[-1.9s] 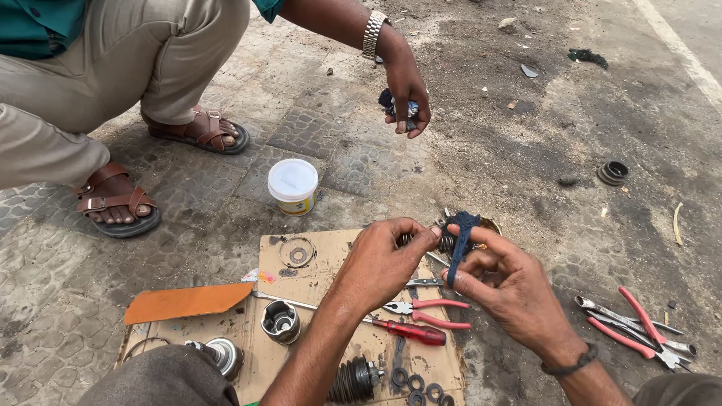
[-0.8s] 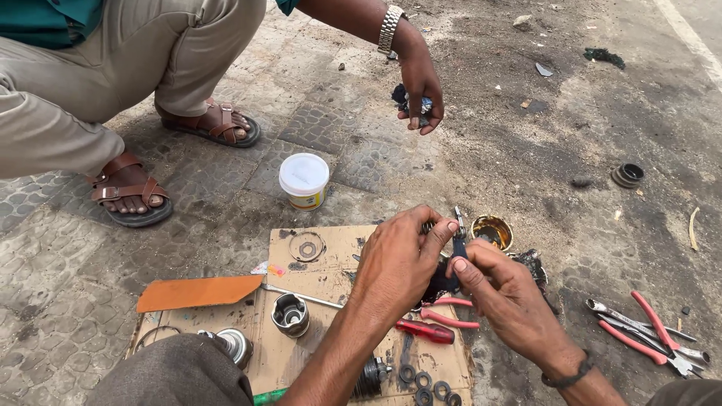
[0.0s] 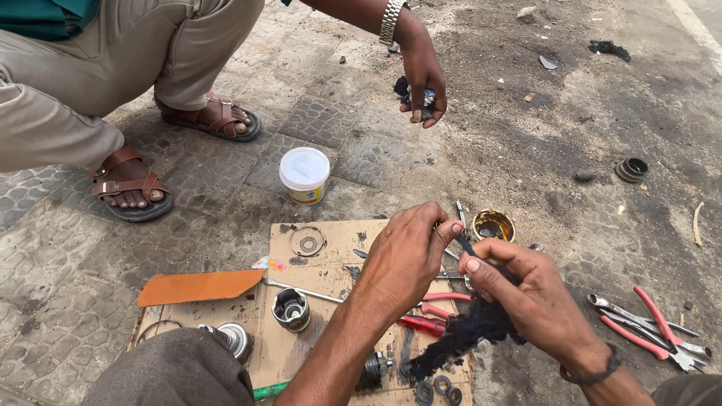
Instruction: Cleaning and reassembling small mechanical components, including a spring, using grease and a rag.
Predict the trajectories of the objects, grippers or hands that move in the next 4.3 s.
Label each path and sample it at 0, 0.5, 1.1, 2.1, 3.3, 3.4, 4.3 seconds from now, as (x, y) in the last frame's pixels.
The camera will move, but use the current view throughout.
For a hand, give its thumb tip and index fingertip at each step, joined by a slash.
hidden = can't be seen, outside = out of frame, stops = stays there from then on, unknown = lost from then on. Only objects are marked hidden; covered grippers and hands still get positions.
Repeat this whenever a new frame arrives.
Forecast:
dark blue rag: (472, 325) (463, 325) (474, 275) (495, 312) (484, 307) (481, 306) (477, 264)
metal coil spring: hidden hidden (463, 223) (488, 230) (459, 231) (459, 230) (465, 247)
left hand: (458, 224)/(442, 230) (449, 221)/(435, 237) (473, 235)/(471, 216) (484, 245)/(487, 222) (439, 209)/(432, 247) (435, 209)/(434, 251) (447, 231)/(431, 268)
right hand: (470, 267)/(466, 273) (454, 264)/(437, 269) (494, 243)/(478, 253) (507, 234)/(486, 247) (474, 257)/(474, 255) (477, 261)/(475, 268) (487, 251)/(473, 236)

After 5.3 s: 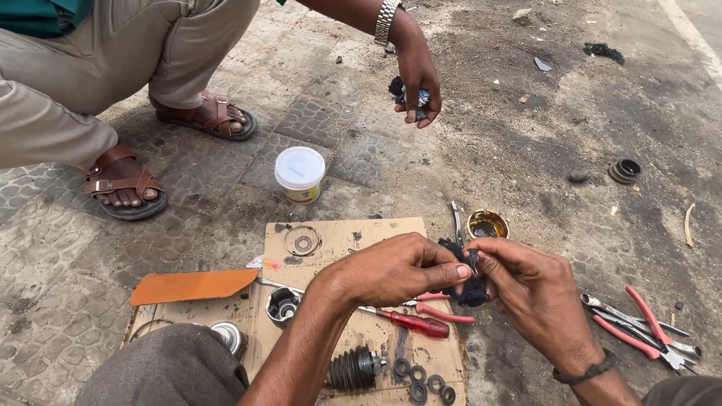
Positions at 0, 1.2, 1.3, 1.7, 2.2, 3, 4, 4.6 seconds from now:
dark blue rag: (468, 284) (459, 276) (446, 295) (491, 302) (504, 310) (497, 308) (504, 312) (476, 309)
metal coil spring: (465, 261) (473, 242) (457, 239) (472, 229) (455, 218) (454, 270) (450, 246) (455, 239)
left hand: (471, 274)/(454, 294) (455, 253)/(472, 246) (452, 253)/(463, 236) (457, 232)/(448, 245) (440, 217)/(429, 239) (440, 259)/(415, 288) (461, 252)/(450, 247) (464, 244)/(452, 237)
right hand: (477, 260)/(470, 247) (461, 280)/(450, 255) (463, 267)/(452, 250) (478, 252)/(469, 249) (478, 258)/(470, 243) (483, 247)/(479, 250) (490, 250)/(484, 240) (475, 261)/(464, 263)

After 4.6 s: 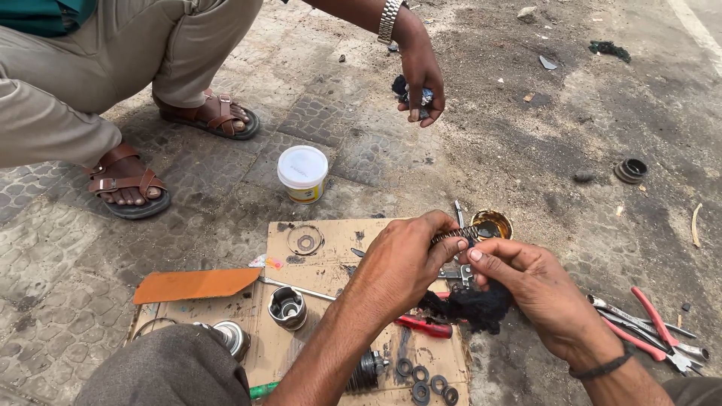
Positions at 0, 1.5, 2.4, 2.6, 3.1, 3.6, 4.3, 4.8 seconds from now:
dark blue rag: (476, 306) (500, 310) (490, 299) (467, 287) (462, 278) (468, 274) (468, 286) (458, 279)
metal coil spring: (455, 236) (485, 271) (458, 231) (455, 226) (462, 227) (464, 227) (470, 241) (469, 252)
left hand: (463, 240)/(452, 234) (480, 277)/(466, 313) (465, 239)/(446, 241) (463, 234)/(443, 236) (471, 235)/(457, 225) (472, 240)/(456, 227) (456, 238)/(454, 274) (458, 236)/(467, 275)
right hand: (475, 258)/(464, 260) (491, 270)/(473, 260) (482, 266)/(470, 256) (485, 255)/(472, 253) (479, 256)/(472, 251) (488, 247)/(477, 236) (475, 251)/(464, 250) (490, 259)/(484, 245)

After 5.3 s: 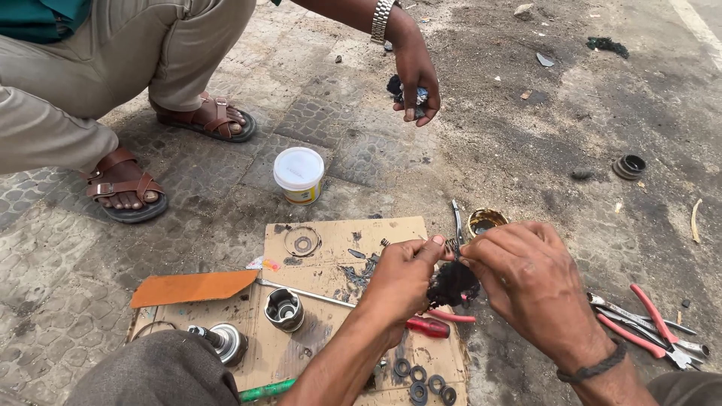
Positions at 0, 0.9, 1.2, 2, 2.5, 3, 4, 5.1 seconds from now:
dark blue rag: (453, 283) (448, 294) (362, 284) (411, 211) (438, 244) (492, 296) (348, 158) (405, 181)
metal coil spring: (453, 247) (457, 253) (481, 193) (429, 341) (416, 330) (416, 330) (416, 330) hidden
metal coil spring: (386, 244) (386, 244) (386, 244) (386, 244) (386, 244) (386, 244) hidden (482, 178)
left hand: (439, 238)/(453, 261) (439, 233)/(468, 259) (386, 194)/(389, 223) (400, 177)/(423, 157) (423, 176)/(425, 157) (531, 218)/(510, 228) (343, 154)/(333, 143) (407, 183)/(394, 175)
right hand: (469, 265)/(469, 254) (469, 260)/(455, 234) (510, 200)/(509, 185) (440, 329)/(448, 325) (457, 269)/(448, 264) (498, 252)/(492, 248) (402, 258)/(403, 250) (480, 205)/(488, 200)

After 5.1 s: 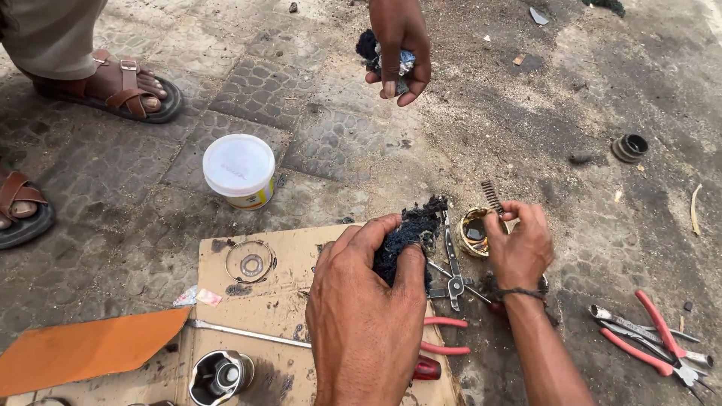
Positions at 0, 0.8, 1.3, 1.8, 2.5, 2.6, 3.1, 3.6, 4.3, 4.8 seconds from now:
dark blue rag: (406, 239) (441, 264) (493, 375) outside outside outside outside outside outside (616, 378)
metal coil spring: (493, 200) (519, 247) outside outside outside outside (648, 393) (637, 386) outside hidden
left hand: (411, 248)/(389, 227) (422, 264)/(408, 240) (484, 330)/(477, 312) outside (564, 380)/outside (535, 363)/(515, 377) outside/(532, 392) outside/(582, 402) (561, 378)/(568, 374) (523, 357)/(493, 397)
right hand: (484, 227)/(493, 221) (541, 243)/(538, 244) (634, 385)/(625, 373) (595, 367)/(589, 402) outside/(615, 392) outside (692, 365)/(683, 338) (698, 368)/(690, 337) (590, 401)/(556, 312) (659, 362)/(646, 292)

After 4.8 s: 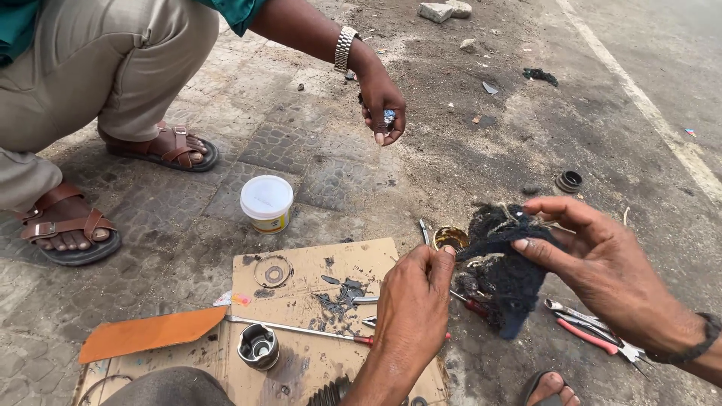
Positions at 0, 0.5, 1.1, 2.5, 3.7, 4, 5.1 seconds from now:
dark blue rag: (508, 265) (499, 290) (489, 284) (497, 264) (498, 275) (488, 275) (489, 286)
metal coil spring: hidden hidden hidden hidden (481, 253) (477, 259) (476, 290)
left hand: (449, 247)/(439, 284) (481, 271)/(470, 291) (466, 255)/(464, 295) (493, 295)/(475, 267) (452, 296)/(453, 249) (488, 290)/(460, 242) (472, 272)/(463, 272)
right hand: (523, 247)/(519, 216) (495, 269)/(501, 262) (504, 283)/(478, 238) (496, 252)/(473, 247) (504, 246)/(485, 253) (496, 256)/(483, 247) (491, 268)/(471, 270)

